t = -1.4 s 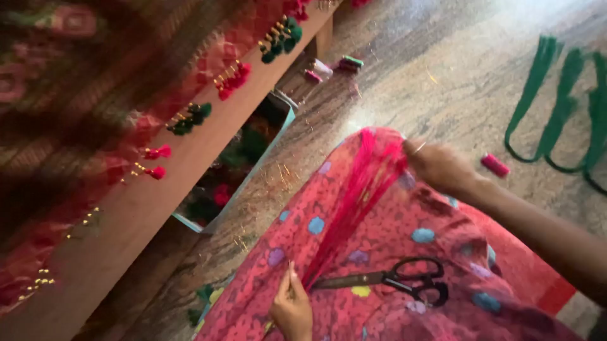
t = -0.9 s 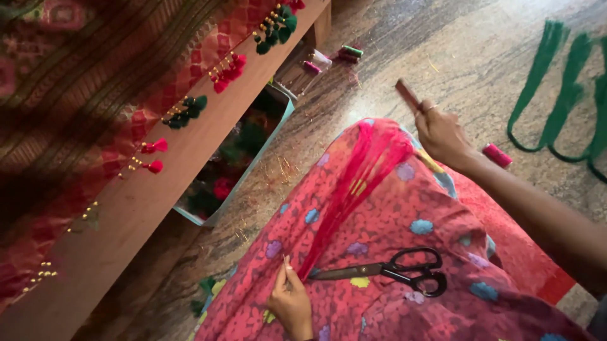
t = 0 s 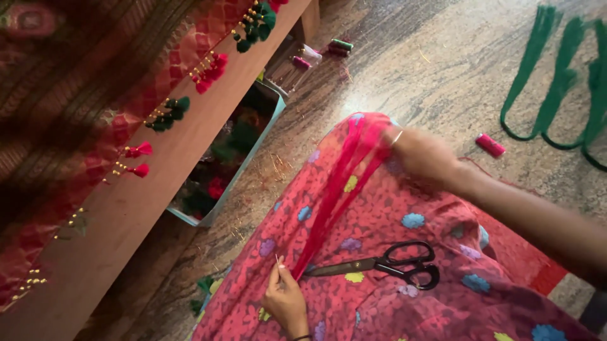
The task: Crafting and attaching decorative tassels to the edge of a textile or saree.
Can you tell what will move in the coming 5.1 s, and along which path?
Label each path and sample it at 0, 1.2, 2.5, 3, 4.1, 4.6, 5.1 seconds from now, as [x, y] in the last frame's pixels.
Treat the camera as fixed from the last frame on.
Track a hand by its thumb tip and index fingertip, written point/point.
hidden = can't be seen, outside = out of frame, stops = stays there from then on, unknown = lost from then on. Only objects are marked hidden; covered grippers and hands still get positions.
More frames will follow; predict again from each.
pink silk thread bundle on a needle: [336, 191] [342, 189] [347, 194] stops
small brown comb: [384, 140] [394, 134] [403, 149] [396, 127] [414, 110] [392, 149] [389, 134]
left hand: [281, 266]/[279, 258] [286, 262]/[284, 256] [291, 262]/[291, 255] [307, 258]/[306, 250] [306, 262]/[306, 254] stops
right hand: [400, 127]/[400, 126] [394, 151]/[391, 139] [406, 174]/[402, 154] [394, 136]/[395, 134] [418, 127]/[416, 109] [404, 165]/[382, 157] [409, 156]/[376, 123]

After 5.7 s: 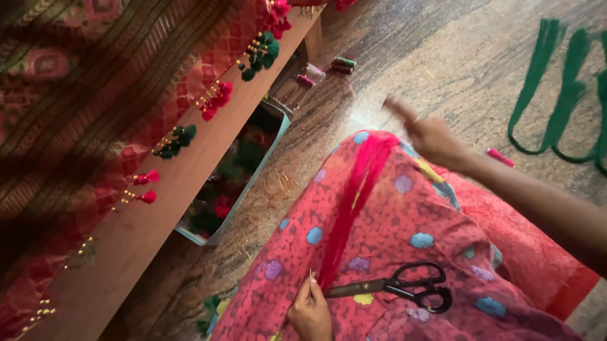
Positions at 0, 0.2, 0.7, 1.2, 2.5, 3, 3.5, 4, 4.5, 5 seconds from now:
small brown comb: [402, 112] [390, 141] [391, 131] [408, 108] [369, 182] [384, 132] [376, 134] [389, 128] [385, 130] [375, 160]
left hand: [312, 280]/[310, 273] [312, 278]/[311, 272] [312, 282]/[311, 276] [316, 282]/[314, 276] [314, 277]/[312, 271] [315, 277]/[313, 269] [324, 281]/[321, 272] [326, 288]/[323, 277] stops
right hand: [401, 125]/[388, 97] [405, 159]/[379, 127] [400, 153]/[381, 118] [422, 126]/[408, 99] [389, 198]/[367, 187] [394, 157]/[392, 150] [385, 152]/[388, 148] [392, 134]/[401, 135] [390, 139]/[395, 135] [388, 157]/[384, 148]

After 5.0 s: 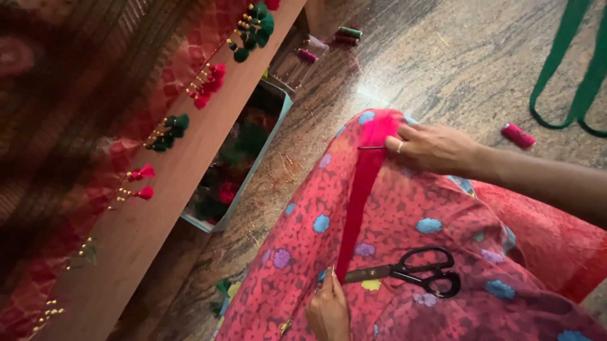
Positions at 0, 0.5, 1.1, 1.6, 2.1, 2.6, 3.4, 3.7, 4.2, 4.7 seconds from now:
pink silk thread bundle on a needle: [359, 192] [362, 195] [363, 191] [365, 191] [368, 190] [369, 289] outside outside [174, 217] hidden
small brown comb: [379, 148] [403, 95] [392, 111] [453, 134] [445, 313] stops
left hand: [333, 278]/[329, 266] [334, 279]/[329, 268] [336, 277]/[331, 267] [335, 277]/[328, 266] [315, 255]/[322, 246] [291, 281]/[287, 245] outside outside/[126, 336] [315, 233]/[319, 225] [186, 211]/[177, 204]
right hand: [393, 142]/[389, 133] [411, 125]/[415, 119] [407, 120]/[412, 117] [413, 152]/[396, 139] [408, 238]/[400, 232] [299, 216]/[292, 210] outside/[77, 333] outside/[24, 319] unknown

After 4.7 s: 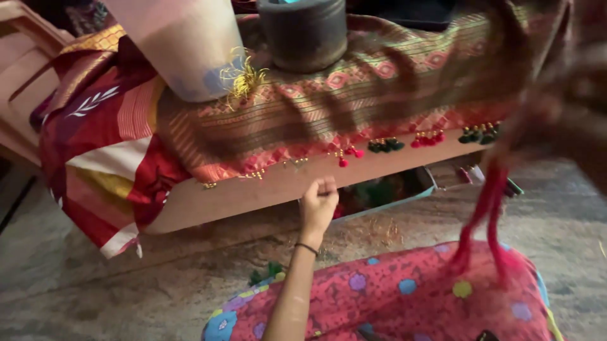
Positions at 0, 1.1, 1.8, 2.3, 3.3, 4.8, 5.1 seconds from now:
pink silk thread bundle on a needle: hidden [401, 249] [376, 234] [388, 238] [375, 232] [367, 231] [368, 230]
left hand: [337, 191]/[335, 184] [323, 165]/[323, 161] [323, 175]/[324, 174] stops

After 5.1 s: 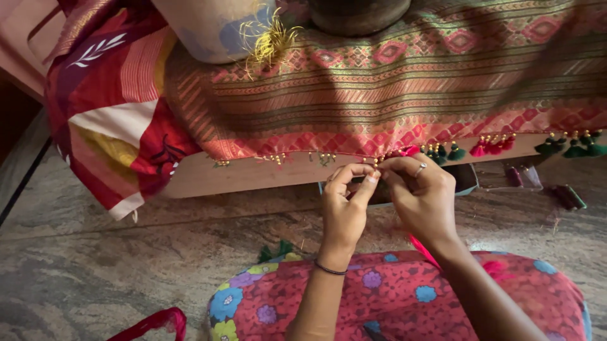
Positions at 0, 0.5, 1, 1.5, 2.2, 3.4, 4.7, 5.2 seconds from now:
pink silk thread bundle on a needle: [424, 251] [423, 249] [421, 246] [424, 247] [424, 247] [407, 235] [422, 244] [418, 240]

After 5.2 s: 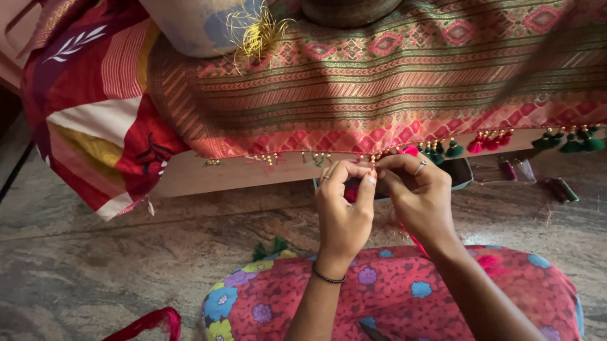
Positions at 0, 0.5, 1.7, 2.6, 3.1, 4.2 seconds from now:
pink silk thread bundle on a needle: [415, 242] [414, 239] [405, 233] [396, 234] [406, 209] [395, 220]
left hand: [371, 173]/[364, 177] [371, 172]/[366, 175] [373, 176]/[375, 176] [377, 176]/[377, 176] [396, 173]/[399, 155] [391, 159]/[414, 137]
right hand: [383, 172]/[378, 169] [382, 171]/[377, 167] [383, 173]/[381, 169] [380, 179]/[386, 169] [415, 161]/[414, 155] [408, 126]/[391, 114]

